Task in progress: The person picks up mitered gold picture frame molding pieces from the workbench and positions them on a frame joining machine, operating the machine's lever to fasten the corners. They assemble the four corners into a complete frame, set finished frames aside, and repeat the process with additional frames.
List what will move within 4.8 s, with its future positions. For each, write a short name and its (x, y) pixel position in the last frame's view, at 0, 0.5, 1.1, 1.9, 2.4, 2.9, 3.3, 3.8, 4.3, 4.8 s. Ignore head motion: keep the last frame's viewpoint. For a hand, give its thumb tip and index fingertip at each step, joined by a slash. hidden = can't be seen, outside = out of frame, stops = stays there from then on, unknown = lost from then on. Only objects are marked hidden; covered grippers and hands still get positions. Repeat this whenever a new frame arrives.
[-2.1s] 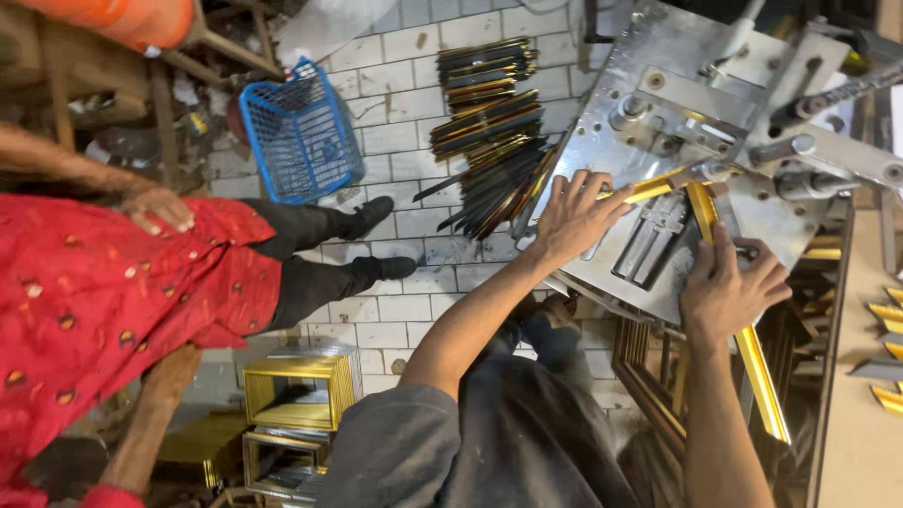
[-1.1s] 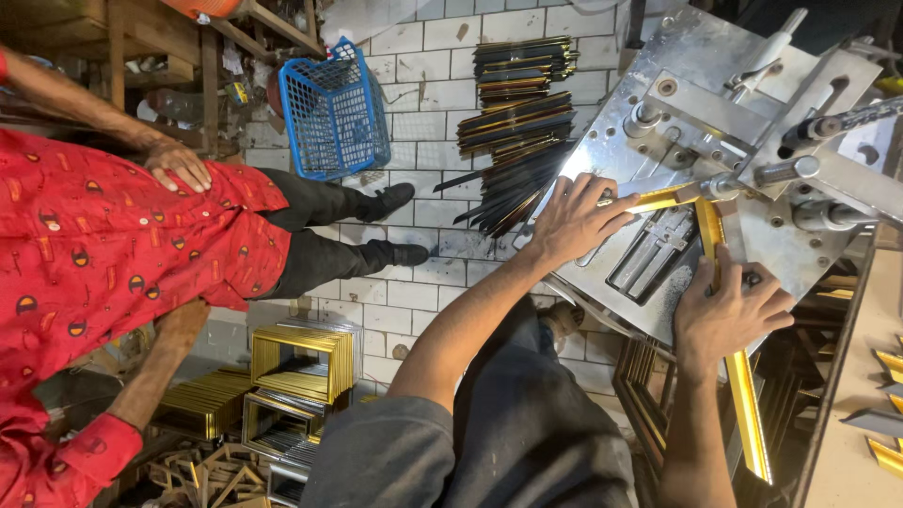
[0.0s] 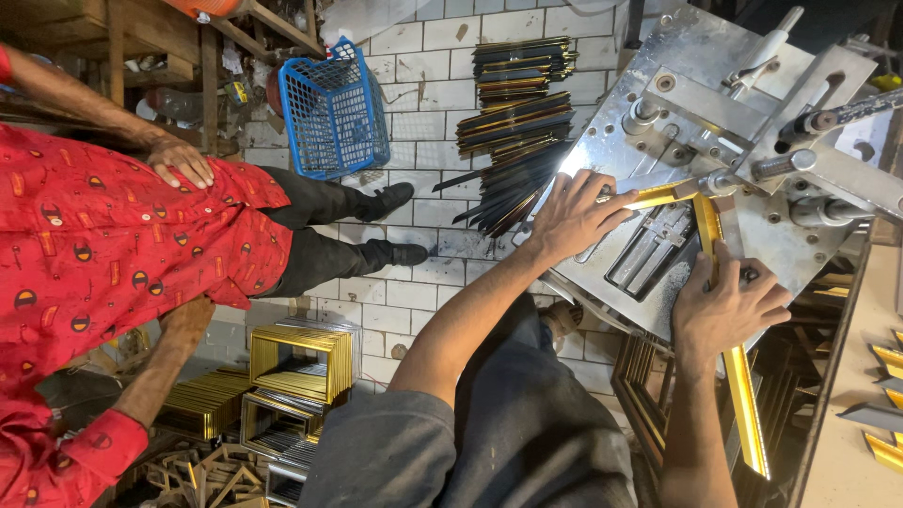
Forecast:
long gold molding strip: (732, 341) (732, 341) (732, 341) (735, 333) (736, 342) (737, 341) (737, 330) (728, 266) (726, 266) (731, 284)
right hand: (703, 272)/(716, 258) (702, 273)/(714, 258) (704, 269)/(714, 258) (710, 274)/(720, 260) (707, 278)/(718, 264) (710, 277)/(720, 264) (715, 276)/(722, 262) stops

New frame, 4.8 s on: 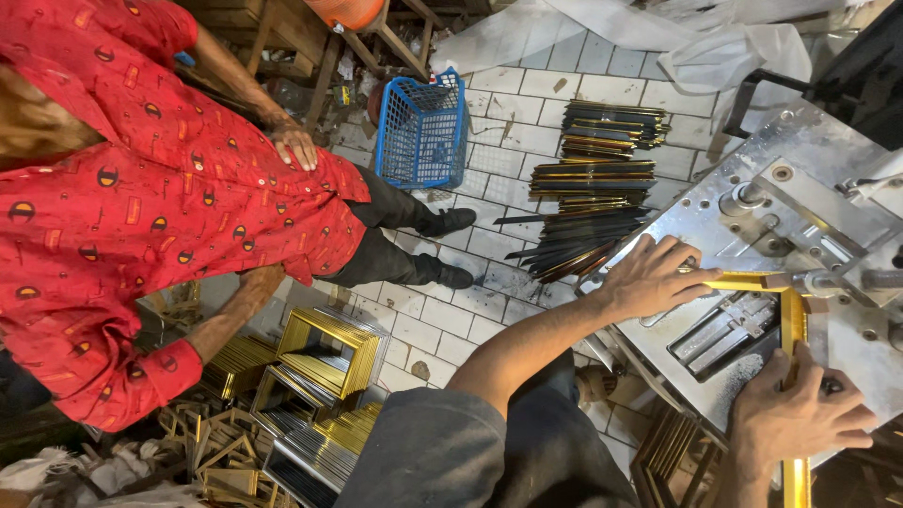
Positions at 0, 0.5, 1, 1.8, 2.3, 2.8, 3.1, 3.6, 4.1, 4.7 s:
long gold molding strip: (794, 395) (793, 423) (788, 454) (785, 446) (777, 445) (773, 446) (732, 413) (584, 349) outside (536, 460)
short gold molding strip: (736, 282) (737, 282) (731, 282) (717, 276) (713, 284) (703, 278) (658, 275) (476, 294) (534, 423) (453, 352)
left hand: (701, 299)/(718, 275) (702, 297)/(715, 274) (696, 297)/(710, 274) (694, 288)/(716, 268) (676, 296)/(701, 278) (670, 289)/(695, 275) (627, 292)/(633, 276) (576, 328)/(589, 327) (637, 466)/(688, 482) (549, 440)/(543, 414)
right hand: (780, 379)/(787, 368) (779, 378)/(788, 366) (770, 377)/(785, 365) (776, 358)/(796, 349) (762, 362)/(778, 361) (755, 350)/(779, 340) (716, 447)/(781, 443) outside outside outside

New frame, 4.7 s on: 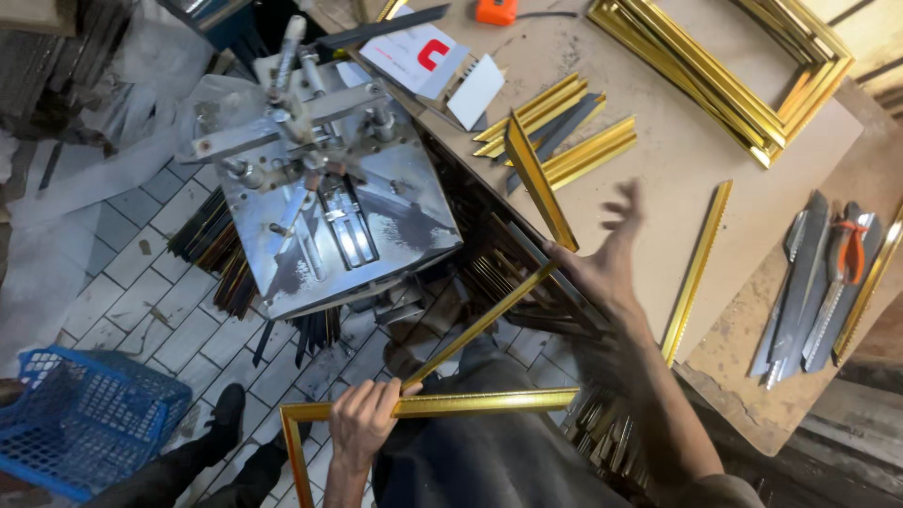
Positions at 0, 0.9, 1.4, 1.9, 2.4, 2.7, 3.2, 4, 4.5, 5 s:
long gold molding strip: (430, 405) (254, 316) (293, 275) (293, 276) (294, 278) (294, 281) (296, 278) (297, 277) (301, 275) (306, 275)
short gold molding strip: (298, 459) outside (281, 423) (287, 422) (284, 423) (285, 425) (287, 424) (290, 422) (298, 420) (302, 421)
L-shaped gold half frame: (515, 296) (427, 319) (430, 310) (410, 305) (409, 307) (411, 310) (413, 309) (414, 303) (421, 308) (423, 310)
left hand: (417, 387)/(395, 384) (259, 348)/(218, 333) (303, 289)/(294, 258) (320, 266)/(312, 236) (337, 232)/(323, 206) (338, 233)/(326, 210) (341, 228)/(326, 205) (341, 227)/(326, 203) (344, 227)/(327, 204) (348, 225)/(330, 203)
right hand: (551, 250)/(646, 185) (461, 222)/(454, 184) (430, 221)/(419, 199) (400, 208)/(392, 188) (402, 203)/(393, 186) (406, 203)/(395, 186) (406, 202)/(397, 187) (405, 202)/(397, 186) (410, 202)/(404, 187) (410, 207)/(409, 187)

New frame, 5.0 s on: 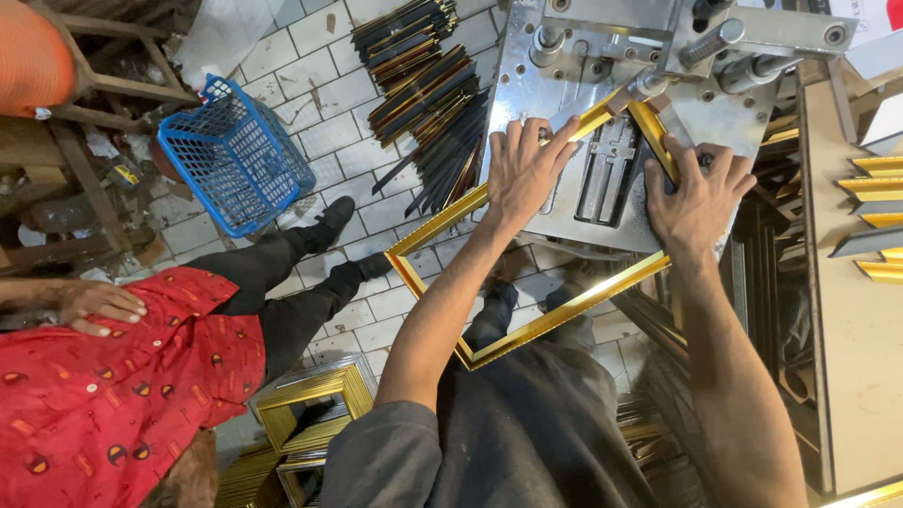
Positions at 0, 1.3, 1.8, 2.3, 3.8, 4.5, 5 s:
left hand: (573, 150)/(576, 117) (591, 165)/(577, 95) (587, 165)/(577, 97) (585, 164)/(571, 98) (583, 164)/(575, 114) stops
right hand: (652, 170)/(668, 146) (660, 168)/(742, 122) (674, 166)/(746, 120) (673, 163)/(735, 123) (666, 163)/(692, 136) (687, 158)/(680, 157) (688, 158)/(678, 156)

